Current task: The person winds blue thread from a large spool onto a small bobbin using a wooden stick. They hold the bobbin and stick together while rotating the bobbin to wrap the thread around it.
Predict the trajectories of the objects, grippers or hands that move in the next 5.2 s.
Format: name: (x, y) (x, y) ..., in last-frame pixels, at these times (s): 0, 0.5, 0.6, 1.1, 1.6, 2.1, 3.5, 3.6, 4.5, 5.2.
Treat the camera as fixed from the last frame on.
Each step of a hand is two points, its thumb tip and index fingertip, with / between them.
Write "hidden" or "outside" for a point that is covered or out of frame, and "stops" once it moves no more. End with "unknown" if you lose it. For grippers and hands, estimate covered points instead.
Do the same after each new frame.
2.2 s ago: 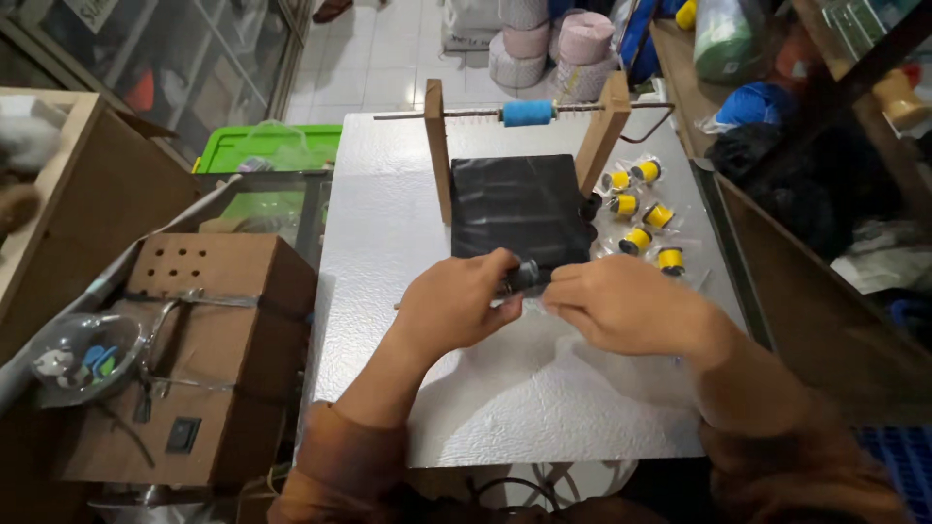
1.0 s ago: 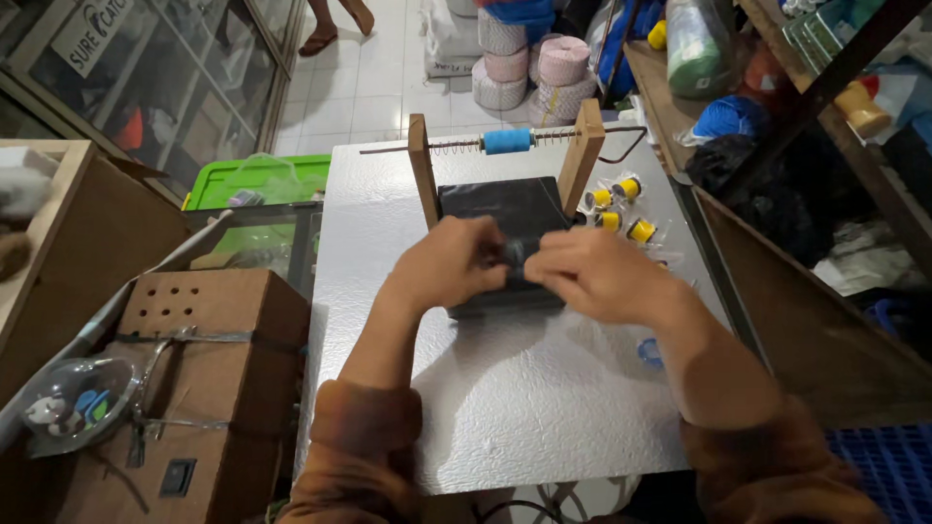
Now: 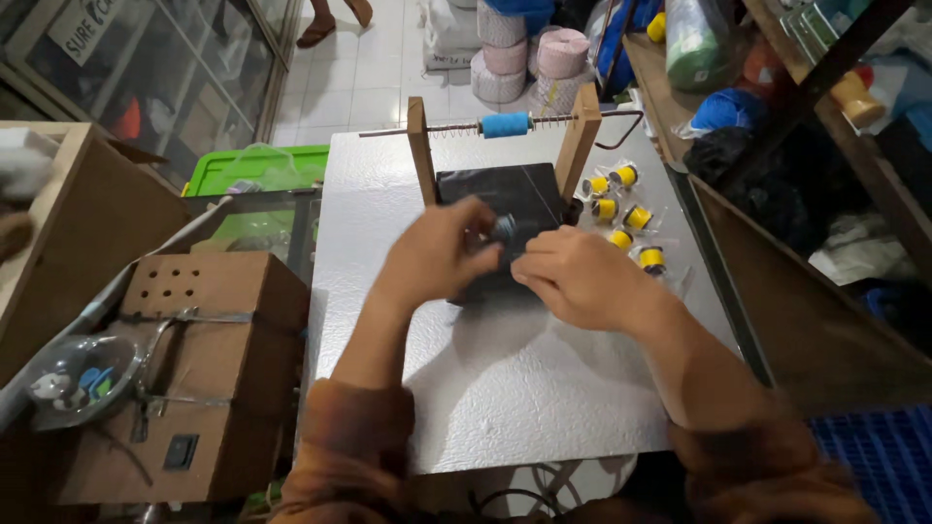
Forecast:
small blue-thread bobbin on wooden stick: (501, 229) (516, 273) (504, 264) (499, 269) (505, 261) (499, 263) (516, 274) (537, 311) (548, 325) (504, 273)
left hand: (505, 257)/(491, 224) (513, 291)/(519, 253) (500, 285)/(500, 249) (496, 293)/(498, 259) (503, 283)/(499, 247) (495, 288)/(486, 249) (511, 293)/(510, 262) (527, 327)/(534, 300) (541, 341)/(550, 317) (494, 295)/(495, 273)
right hand: (518, 274)/(526, 281) (541, 277)/(526, 275) (522, 296)/(525, 307) (524, 310)/(525, 317) (528, 297)/(527, 306) (529, 304)/(528, 316) (535, 310)/(533, 322) (557, 288)/(546, 300) (553, 283)/(539, 290) (529, 320)/(524, 330)

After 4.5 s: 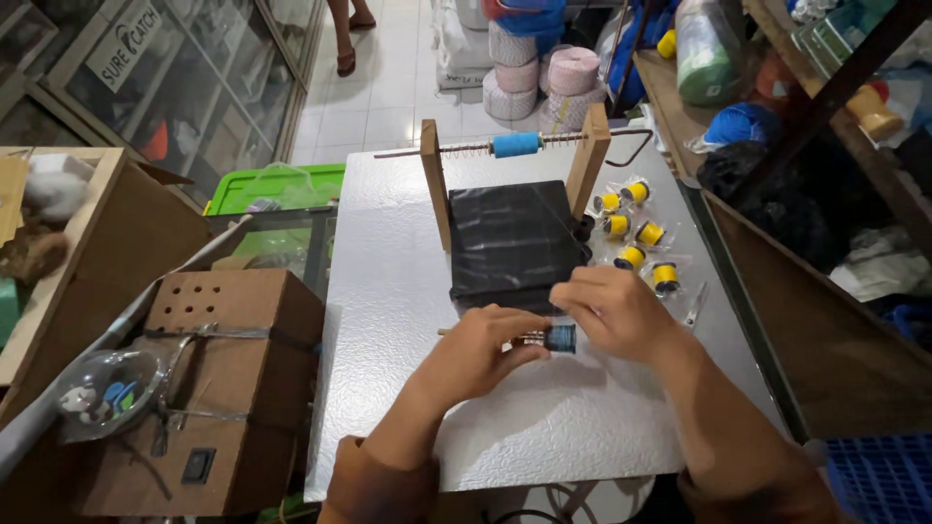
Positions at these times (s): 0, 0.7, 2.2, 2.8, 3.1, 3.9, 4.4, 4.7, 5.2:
small blue-thread bobbin on wooden stick: (555, 338) (510, 285) (553, 350) (511, 294) (542, 325) (540, 330) (515, 300) (544, 348) (520, 305)
left hand: (548, 354)/(556, 329) (500, 308)/(501, 286) (540, 368)/(545, 339) (507, 319)/(510, 295) (534, 347)/(538, 310) (530, 351)/(535, 319) (512, 322)/(509, 290) (537, 365)/(547, 333) (516, 329)/(518, 299)
right hand: (559, 296)/(545, 302) (536, 333)/(531, 343) (554, 298)/(549, 306) (537, 323)/(533, 333) (554, 309)/(534, 315) (546, 313)/(526, 320) (535, 336)/(534, 339) (543, 310)/(538, 319) (538, 326)/(550, 342)

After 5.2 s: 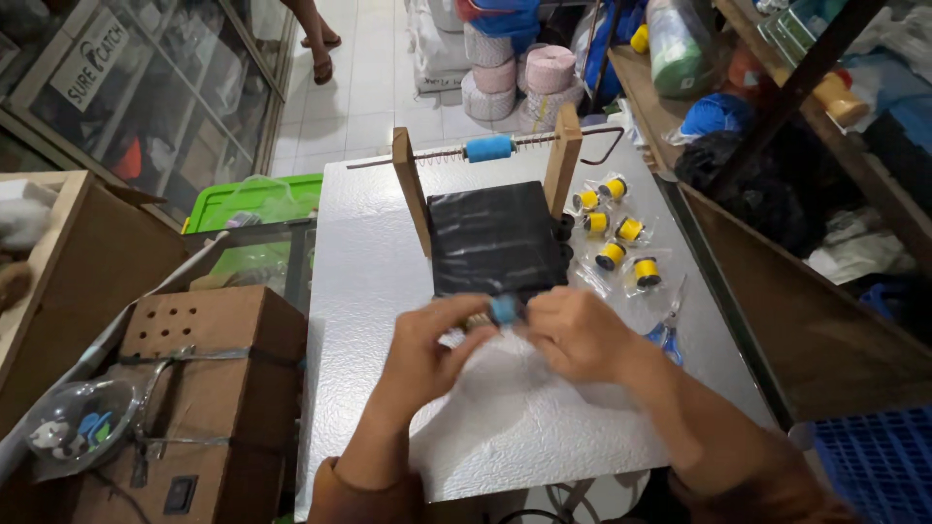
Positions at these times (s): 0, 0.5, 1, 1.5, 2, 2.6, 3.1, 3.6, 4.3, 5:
small blue-thread bobbin on wooden stick: (501, 310) (496, 307) (518, 348) (521, 355) (493, 300) (516, 353) (521, 368) (492, 316) (514, 362) (520, 368)
left hand: (499, 334)/(499, 304) (487, 325)/(490, 308) (503, 366)/(511, 349) (515, 373)/(521, 340) (488, 325)/(484, 294) (504, 370)/(514, 347) (512, 383)/(520, 356) (487, 339)/(489, 311) (506, 377)/(515, 344) (504, 380)/(515, 360)
right hand: (521, 329)/(535, 345) (519, 335)/(522, 349) (530, 315)/(526, 326) (521, 320)/(521, 328) (514, 335)/(521, 350) (523, 317)/(525, 331) (524, 318)/(523, 329) (513, 341)/(526, 352) (511, 327)/(511, 336) (525, 318)/(523, 330)

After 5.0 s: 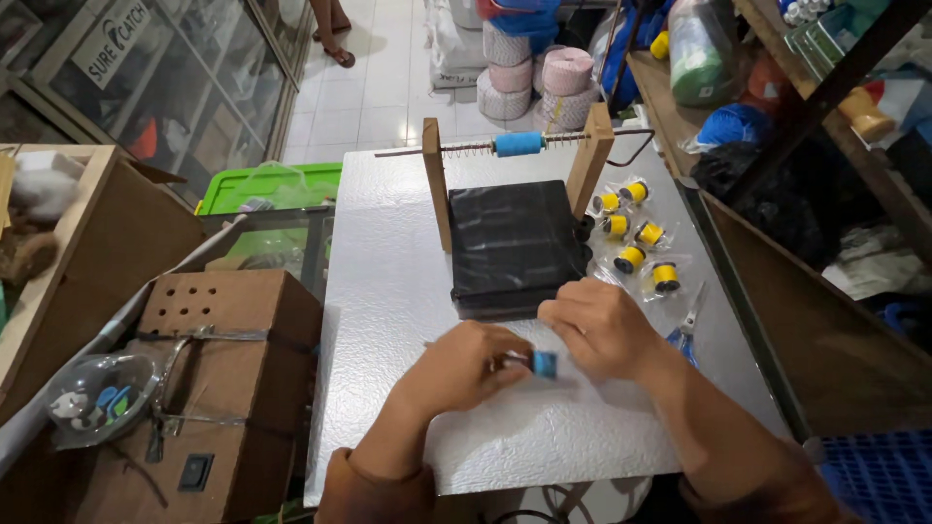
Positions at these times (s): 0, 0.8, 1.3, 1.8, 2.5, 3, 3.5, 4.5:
small blue-thread bobbin on wooden stick: (540, 364) (538, 352) (546, 353) (541, 340) (518, 326) (543, 359) (546, 358) (512, 305)
left hand: (524, 375)/(536, 356) (523, 367)/(533, 349) (535, 367)/(545, 343) (533, 360)/(538, 328) (506, 343)/(514, 319) (533, 372)/(544, 352) (534, 372)/(543, 346) (508, 323)/(505, 297)
right hand: (548, 314)/(545, 326) (547, 316)/(547, 326) (541, 311)/(549, 327) (556, 319)/(546, 328) (544, 333)/(545, 345) (544, 313)/(549, 326) (545, 313)/(547, 326) (537, 336)/(544, 348)

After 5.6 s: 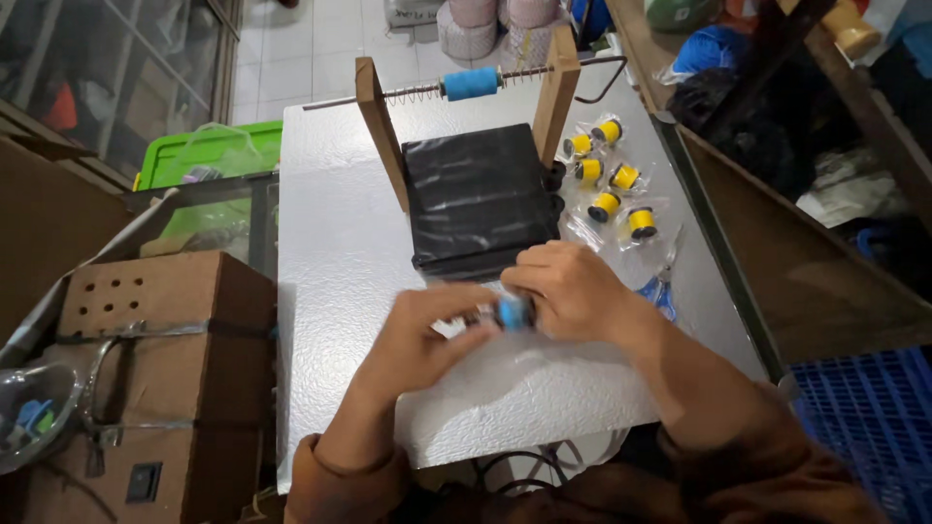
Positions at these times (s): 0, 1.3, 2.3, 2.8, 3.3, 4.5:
small blue-thread bobbin on wooden stick: (510, 313) (467, 270) (496, 329) (506, 344) (498, 312) (465, 268)
left hand: (500, 333)/(504, 300) (467, 296)/(461, 263) (486, 346)/(493, 319) (495, 359)/(504, 328) (489, 335)/(495, 298) (460, 292)/(457, 264)
right hand: (514, 279)/(512, 295) (498, 309)/(512, 326) (511, 284)/(511, 298) (507, 281)/(508, 292) (512, 289)/(504, 299) (498, 312)/(512, 331)

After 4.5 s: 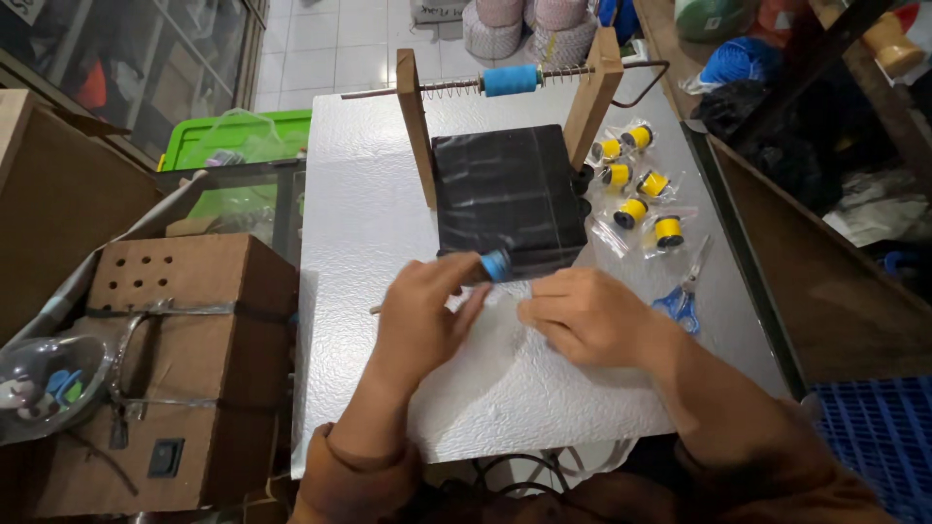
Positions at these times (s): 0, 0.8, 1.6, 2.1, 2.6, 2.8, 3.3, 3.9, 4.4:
small blue-thread bobbin on wooden stick: (494, 265) (529, 312) (521, 318) (503, 282) (486, 253) (535, 314) (522, 298) stops
left hand: (487, 289)/(486, 261) (524, 332)/(526, 293) (509, 339)/(515, 314) (500, 303)/(499, 279) (483, 276)/(476, 249) (517, 330)/(529, 310) (520, 314)/(525, 289) (506, 307)/(515, 284) (508, 312)/(519, 287)
right hand: (524, 312)/(537, 331) (541, 280)/(537, 291) (542, 293)/(539, 304) (537, 302)/(545, 321) (527, 306)/(532, 322) (542, 281)/(540, 293) (539, 300)/(554, 320) (544, 305)/(547, 322) (537, 298)/(552, 320)

